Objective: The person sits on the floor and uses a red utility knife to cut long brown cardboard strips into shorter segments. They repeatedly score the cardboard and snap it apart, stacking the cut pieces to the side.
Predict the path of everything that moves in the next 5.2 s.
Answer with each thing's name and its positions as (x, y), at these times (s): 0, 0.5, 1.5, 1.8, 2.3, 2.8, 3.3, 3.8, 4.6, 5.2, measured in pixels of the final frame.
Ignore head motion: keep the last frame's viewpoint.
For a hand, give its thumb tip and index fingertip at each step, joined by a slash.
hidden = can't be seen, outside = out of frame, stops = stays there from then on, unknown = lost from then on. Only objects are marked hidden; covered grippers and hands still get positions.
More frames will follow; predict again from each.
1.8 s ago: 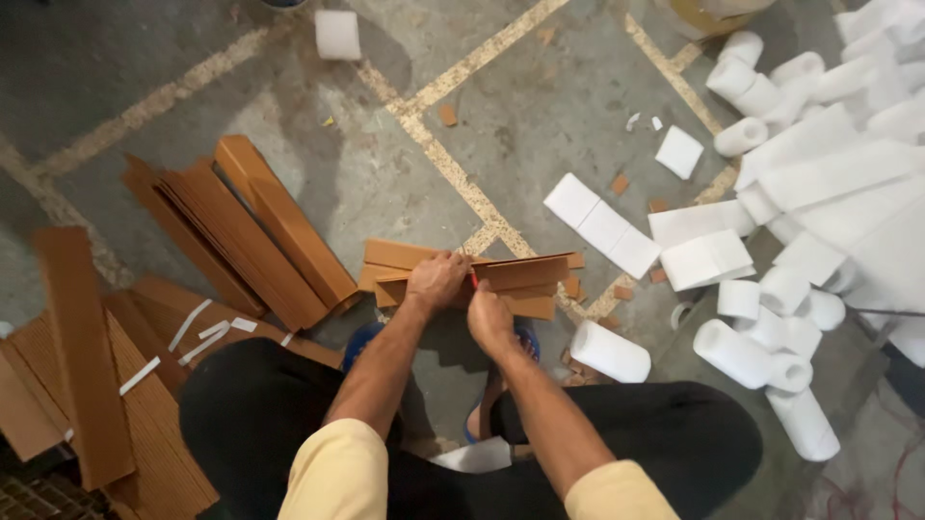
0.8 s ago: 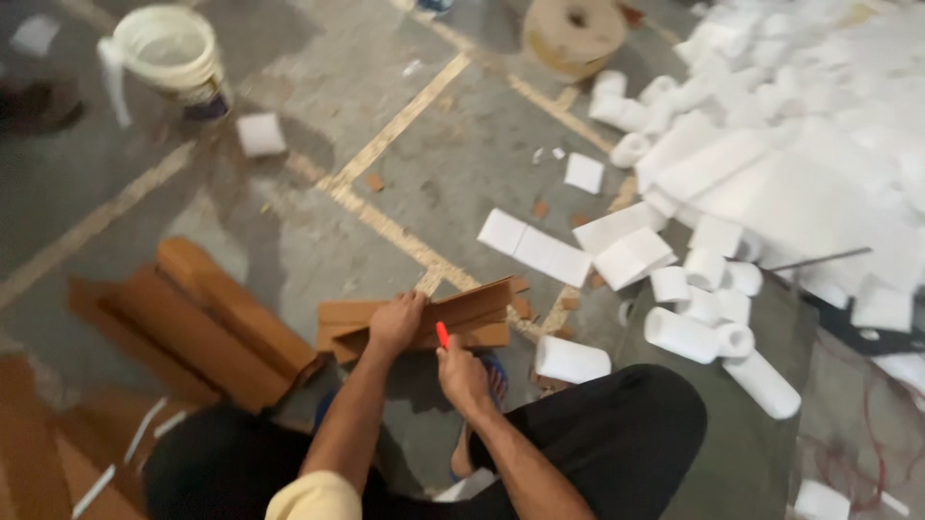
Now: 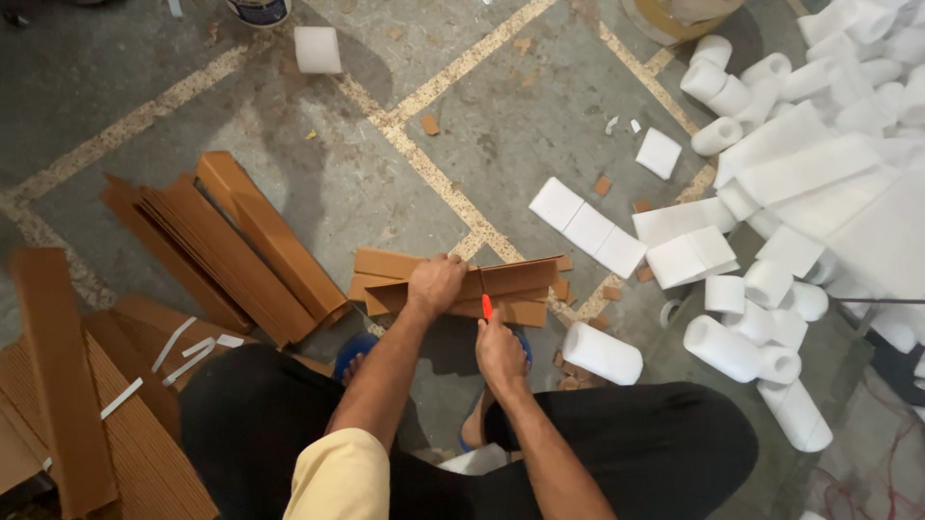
red utility knife: (487, 308) (478, 281) (444, 353) stops
notched brown cardboard strip: (467, 287) (465, 278) (488, 298) (476, 300) (576, 378) (576, 378) (576, 378) (516, 309) (455, 302) (452, 286)
brown cardboard angle strip: (470, 272) (469, 266) (462, 263) (457, 266) (483, 180) (515, 228) (499, 254) (478, 232) outside outside
left hand: (458, 272)/(460, 270) (459, 276)/(460, 271) (447, 306)/(466, 274) (456, 299)/(463, 278) (530, 275)/(520, 250) (559, 297)/(562, 282) (528, 295)/(522, 284) (495, 259)/(488, 250) (343, 247)/(310, 229) (302, 255)/(281, 262)
right hand: (480, 320)/(495, 317) (480, 297)/(488, 294) (477, 293)/(478, 275) (476, 271)/(472, 274) (545, 241)/(534, 232) (574, 287)/(572, 279) (548, 301)/(537, 290) (533, 319)/(526, 316) (478, 216)/(486, 191) (468, 281)/(467, 272)

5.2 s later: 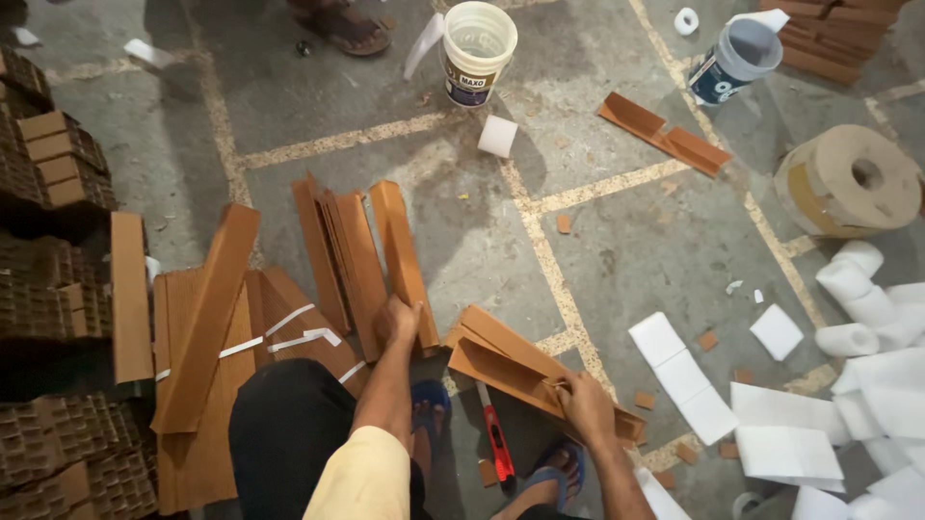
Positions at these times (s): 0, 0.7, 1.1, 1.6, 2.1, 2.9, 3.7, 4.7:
notched brown cardboard strip: (542, 387) (551, 394) (548, 402) (625, 371) (657, 403) (550, 391) (542, 389) (554, 383)
brown cardboard angle strip: (361, 272) (374, 267) (372, 268) (543, 246) (652, 365) (553, 373) (547, 376) (558, 367)
left hand: (419, 302)/(399, 301) (430, 308)/(411, 310) (432, 303)/(418, 309) (500, 308)/(528, 304) (606, 451)/(627, 407) (474, 346)/(464, 317) (476, 333)/(476, 317) (467, 328)/(457, 298)
right hand: (559, 388)/(560, 379) (561, 392)/(564, 388) (573, 397)/(575, 391) (630, 379)/(639, 371) (653, 415)/(670, 397) (572, 387)/(567, 375) (628, 419)/(650, 419) (628, 422)/(639, 418)

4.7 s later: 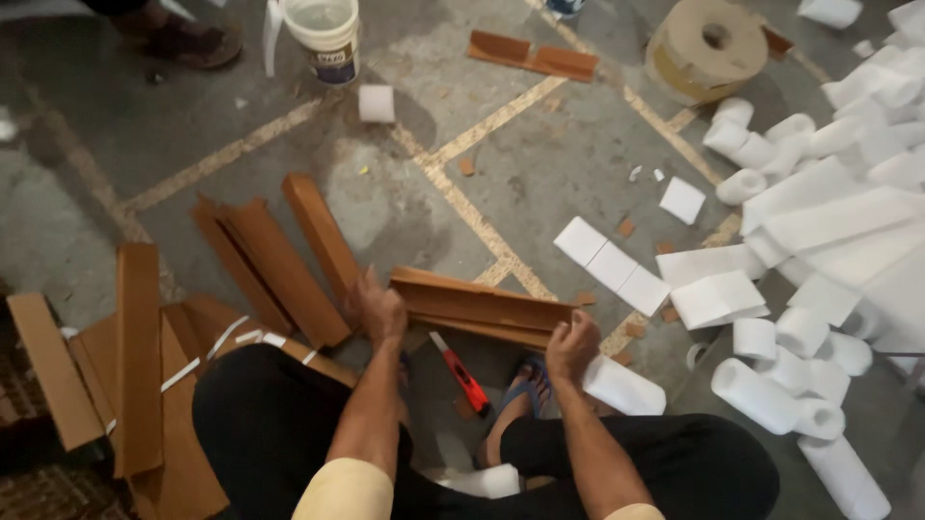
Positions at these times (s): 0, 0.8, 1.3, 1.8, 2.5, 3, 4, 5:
red utility knife: (464, 377) (460, 354) (482, 346) (447, 345) (492, 305) (488, 309) (476, 283) (508, 319)
notched brown cardboard strip: (484, 309) (475, 312) (470, 291) (467, 300) (472, 292) (473, 287) (469, 283) (479, 290)
brown cardboard angle strip: (484, 295) (478, 299) (471, 277) (468, 285) (473, 276) (473, 272) (469, 270) (479, 275)
flat brown cardboard strip: (484, 331) (484, 331) (463, 306) (467, 314) (447, 275) stops
left hand: (390, 289)/(372, 266) (462, 297)/(465, 295) (455, 279)/(458, 279) (454, 285)/(457, 284) (458, 276)/(459, 276) (460, 279)/(462, 277) (464, 290)/(470, 273) (465, 277)/(469, 273)
right hand: (560, 320)/(569, 313) (470, 361)/(462, 347) (493, 353)/(488, 347) (456, 341)/(447, 329) (488, 315)/(498, 302) (482, 320)/(493, 304) (481, 305)/(484, 305) (502, 332)/(513, 332)

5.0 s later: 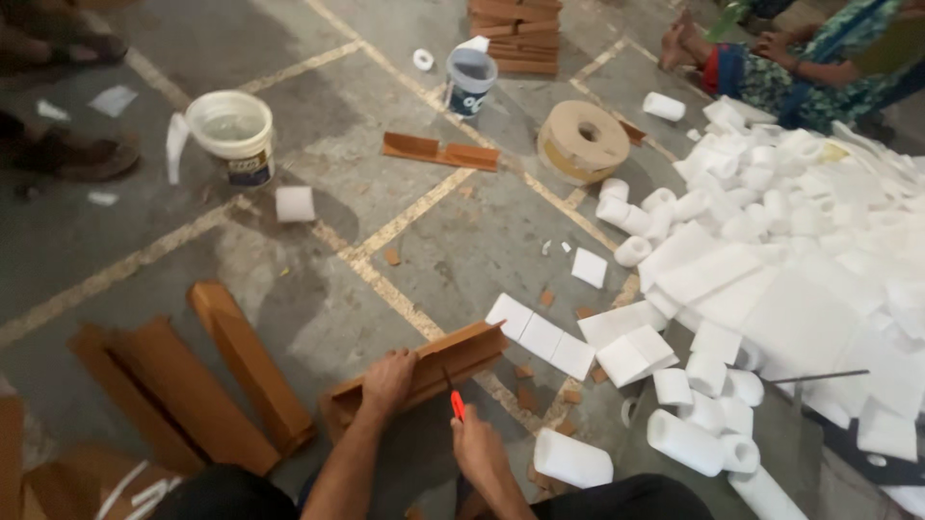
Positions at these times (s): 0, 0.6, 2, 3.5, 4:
red utility knife: (457, 404) (444, 392) (437, 370) (411, 496) (411, 496)
notched brown cardboard strip: (422, 376) (421, 376) (420, 359) (440, 404) (421, 451)
brown cardboard angle strip: (421, 360) (427, 364) (426, 361) (438, 312) (515, 335)
left hand: (407, 364)/(410, 359) (417, 360)/(418, 359) (424, 363)/(423, 360) (419, 397)/(421, 371) (487, 381)/(480, 367)
right hand: (452, 420)/(463, 417) (439, 403)/(451, 399) (444, 381)/(447, 376) (464, 327)/(458, 318) (504, 368)/(501, 363)

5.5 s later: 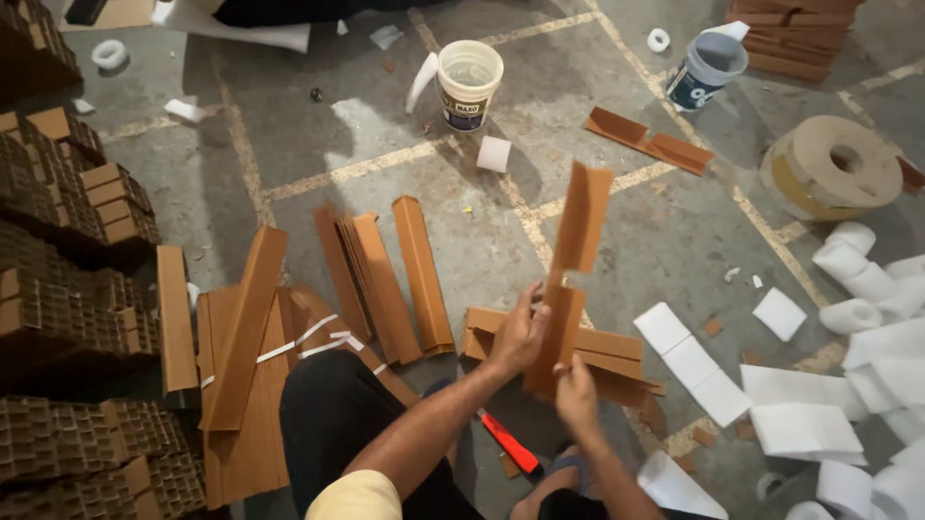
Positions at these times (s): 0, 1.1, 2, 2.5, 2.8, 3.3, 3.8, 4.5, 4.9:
notched brown cardboard strip: (585, 376) (583, 334) (793, 404) (749, 347) (645, 328) (576, 308) (583, 319) (590, 340) (590, 347)
brown cardboard angle strip: (569, 279) (656, 143) stops
brown cardboard angle strip: (387, 289) (376, 273) (600, 336) (562, 352) (543, 344) (548, 326) (553, 339) stops
left hand: (545, 309)/(536, 284) (426, 276)/(414, 273) (557, 355)/(573, 348) (521, 335)/(528, 333) (493, 321)/(503, 302) (482, 320)/(469, 298) (467, 318)/(466, 303) (464, 316)/(461, 311) (464, 312)/(460, 303)
right hand: (559, 365)/(566, 352) (576, 369)/(569, 357) (684, 374)/(687, 368) (676, 372)/(687, 365) (632, 371)/(633, 362) (581, 340)/(579, 323) (620, 375)/(656, 360) (633, 378)/(641, 376) (629, 379)/(637, 379)

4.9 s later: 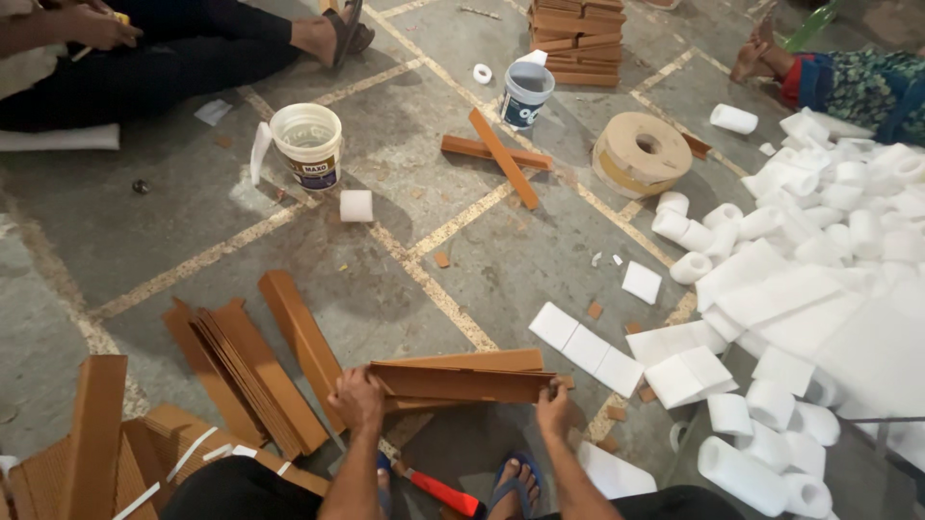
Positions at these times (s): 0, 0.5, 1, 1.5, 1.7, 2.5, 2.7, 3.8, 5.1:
red utility knife: (444, 493) (435, 485) (436, 465) (493, 414) (488, 402) (483, 400) (483, 404) (467, 392) (490, 401)
left hand: (369, 372)/(362, 364) (449, 376)/(447, 364) (447, 370)/(447, 366) (447, 372)/(451, 368) (446, 372)/(448, 369) (450, 371)/(452, 369) (449, 372)/(449, 371) (454, 376)/(460, 369) (463, 367)/(465, 364)
right hand: (542, 380)/(550, 377) (447, 498)/(450, 471) (451, 474)/(454, 460) (504, 435)/(508, 425) (490, 418)/(502, 392) (480, 414)/(494, 391) (477, 415)/(490, 398) (474, 405)/(480, 400) (482, 414)/(493, 405)

